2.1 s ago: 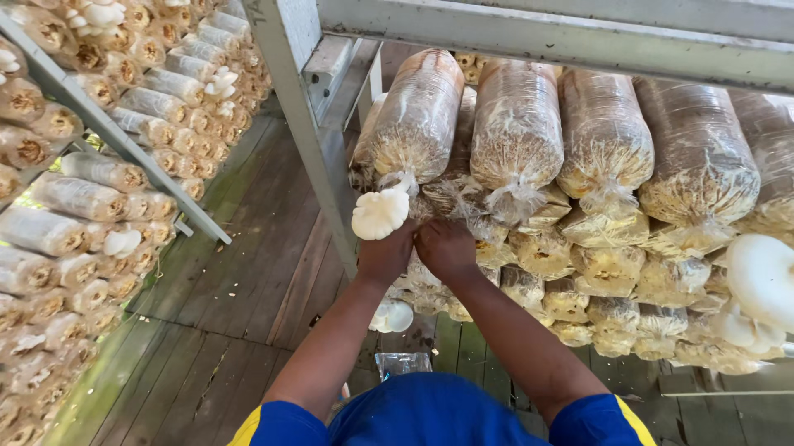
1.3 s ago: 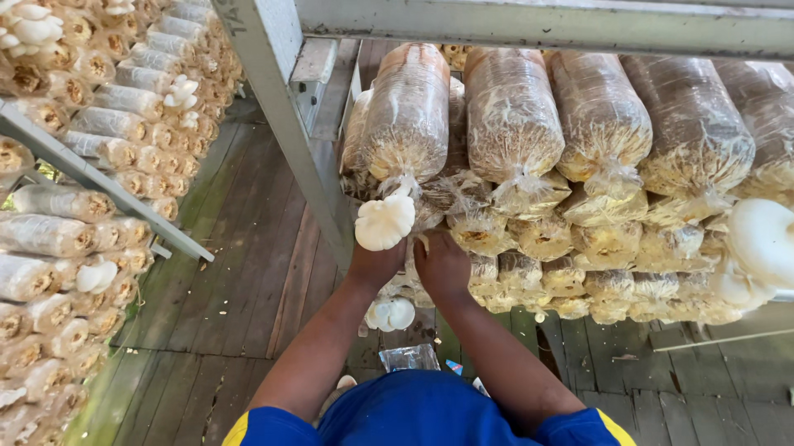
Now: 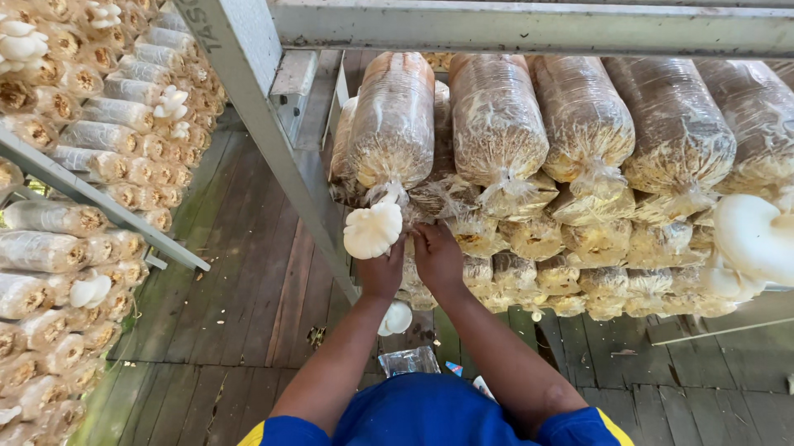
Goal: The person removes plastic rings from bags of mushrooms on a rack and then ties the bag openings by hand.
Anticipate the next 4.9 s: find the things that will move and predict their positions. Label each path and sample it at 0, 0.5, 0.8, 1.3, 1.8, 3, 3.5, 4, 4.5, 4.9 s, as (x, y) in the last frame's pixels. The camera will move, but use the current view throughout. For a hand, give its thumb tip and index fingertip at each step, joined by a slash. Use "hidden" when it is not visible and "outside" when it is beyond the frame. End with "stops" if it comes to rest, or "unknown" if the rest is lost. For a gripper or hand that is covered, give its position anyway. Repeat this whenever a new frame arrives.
left hand: (406, 235)/(384, 217) (394, 233)/(379, 217) (404, 240)/(387, 226) (392, 225)/(378, 215) (394, 243)/(371, 226) (385, 232)/(369, 217) (392, 249)/(384, 245) (403, 236)/(394, 243) (409, 240)/(393, 237) (409, 236)/(403, 230)
right hand: (416, 231)/(416, 226) (419, 232)/(415, 229) (419, 235)/(413, 232) (424, 227)/(420, 230) (425, 237)/(422, 235) (422, 242)/(417, 238) (415, 258)/(414, 261) (416, 246)/(413, 250) (410, 241)/(411, 248) (414, 238)/(409, 242)

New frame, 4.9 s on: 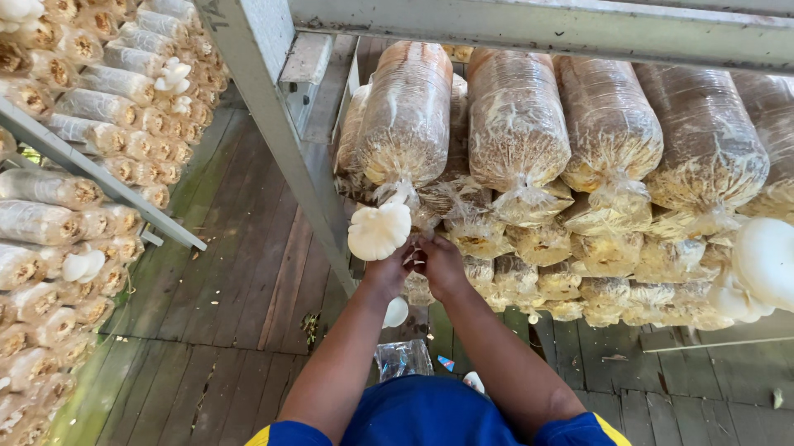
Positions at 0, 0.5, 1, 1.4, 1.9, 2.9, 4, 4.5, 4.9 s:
left hand: (414, 234)/(408, 227) (408, 241)/(408, 226) (414, 247)/(412, 234) (423, 226)/(426, 224) (426, 229)/(426, 230) (423, 253)/(421, 250) (410, 236)/(404, 234) (408, 242)/(393, 232) (397, 241)/(378, 220)
right hand: (419, 237)/(414, 240) (427, 235)/(425, 236) (429, 238)/(423, 237) (425, 237)/(421, 231) (429, 232)/(425, 228) (427, 229)/(434, 230) (417, 244)/(422, 243) (410, 240)/(414, 237) (411, 243)/(415, 236)

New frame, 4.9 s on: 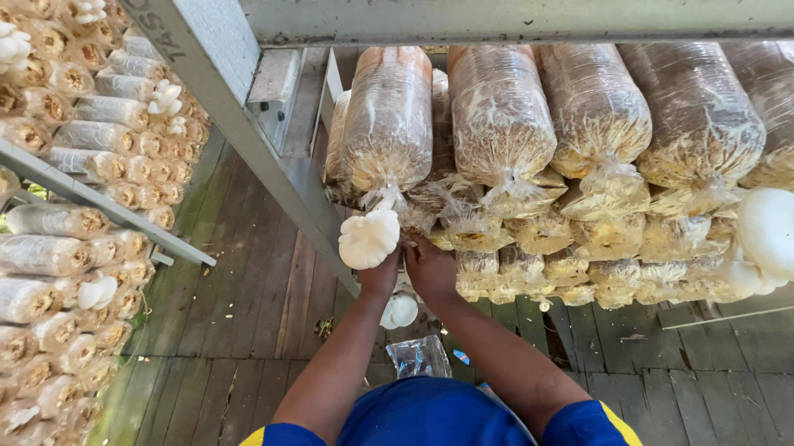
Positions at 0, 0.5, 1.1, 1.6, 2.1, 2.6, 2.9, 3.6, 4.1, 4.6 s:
left hand: (395, 244)/(375, 224) (387, 239)/(397, 242) (379, 237)/(365, 220) (385, 242)/(368, 227) (393, 239)/(379, 218) (378, 216)/(365, 209) (374, 225)/(353, 213) (371, 215)/(354, 207) (370, 226)/(359, 220) (386, 224)/(378, 220)
right hand: (409, 245)/(413, 237) (404, 245)/(403, 238) (400, 242)/(396, 235) (398, 244)/(394, 228) (402, 255)/(395, 239) (404, 229)/(402, 227) (401, 224)/(403, 223) (414, 227)/(421, 226) (421, 228)/(427, 228) (429, 233)/(434, 240)

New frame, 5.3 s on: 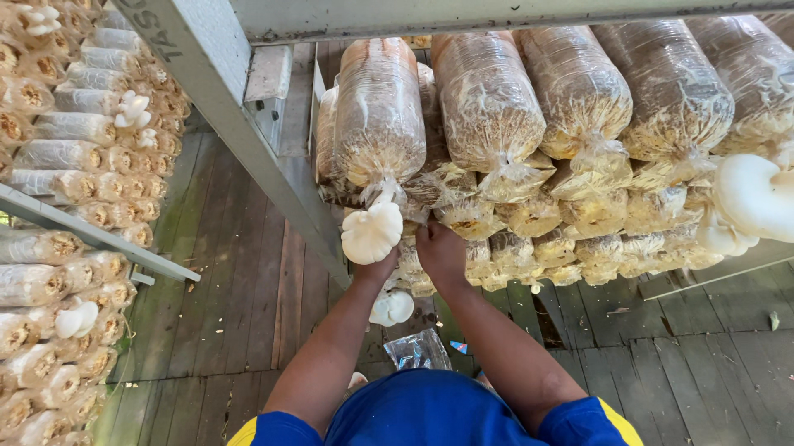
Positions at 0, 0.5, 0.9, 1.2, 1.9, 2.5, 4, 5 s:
left hand: (375, 223)/(372, 217) (410, 226)/(409, 243) (404, 226)/(409, 235) (386, 238)/(383, 221) (389, 238)/(384, 218) (406, 255)/(403, 258) (627, 183)/(635, 162) (688, 188)/(686, 170)
right hand: (426, 230)/(423, 247) (417, 233)/(409, 246) (413, 234)/(412, 251) (409, 235)/(405, 244) (412, 233)/(410, 243) (443, 251)/(438, 253) (622, 176)/(630, 156) (717, 209)/(714, 205)

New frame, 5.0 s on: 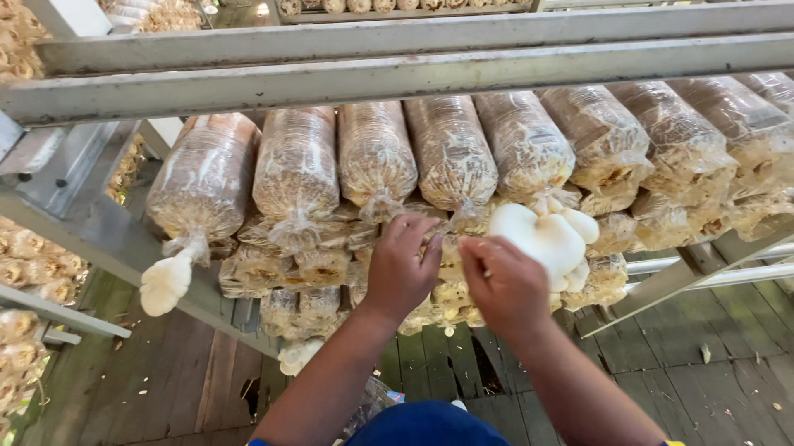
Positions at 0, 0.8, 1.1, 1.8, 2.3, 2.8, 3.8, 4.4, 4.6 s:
left hand: (441, 236)/(439, 220) (452, 211)/(460, 218) (457, 207)/(456, 206) (470, 216)/(466, 201) (457, 211)/(453, 209) (465, 214)/(460, 200) (461, 209)/(464, 196) (456, 210)/(456, 207) (458, 209)/(457, 204)
right hand: (458, 254)/(456, 250) (484, 204)/(497, 211) (473, 204)/(476, 205) (470, 213)/(479, 212) (467, 212)/(483, 216) (478, 205)/(489, 212) (473, 206)/(484, 206) (476, 204)/(482, 203) (490, 206)/(499, 204)

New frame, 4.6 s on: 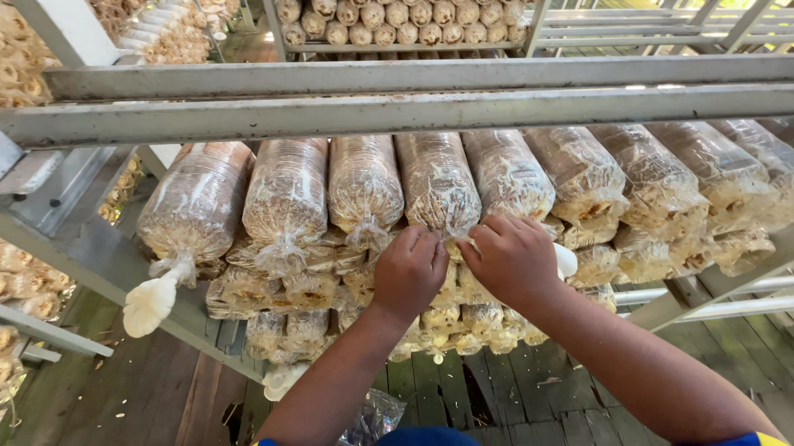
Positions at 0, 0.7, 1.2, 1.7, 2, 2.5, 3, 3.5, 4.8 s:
left hand: (439, 242)/(438, 238) (440, 242)/(443, 232) (440, 257)/(434, 265) (433, 252)/(433, 267) (430, 256)/(429, 269) (434, 253)/(430, 271) (438, 252)/(430, 271) (433, 251)/(428, 271) (446, 235)/(443, 233)
right hand: (470, 241)/(479, 239) (465, 243)/(471, 250) (439, 295)/(443, 296) (440, 273)/(431, 256) (446, 258)/(437, 256) (443, 260)/(442, 270) (448, 242)/(446, 246) (455, 244)/(455, 254) (457, 246)/(454, 254)

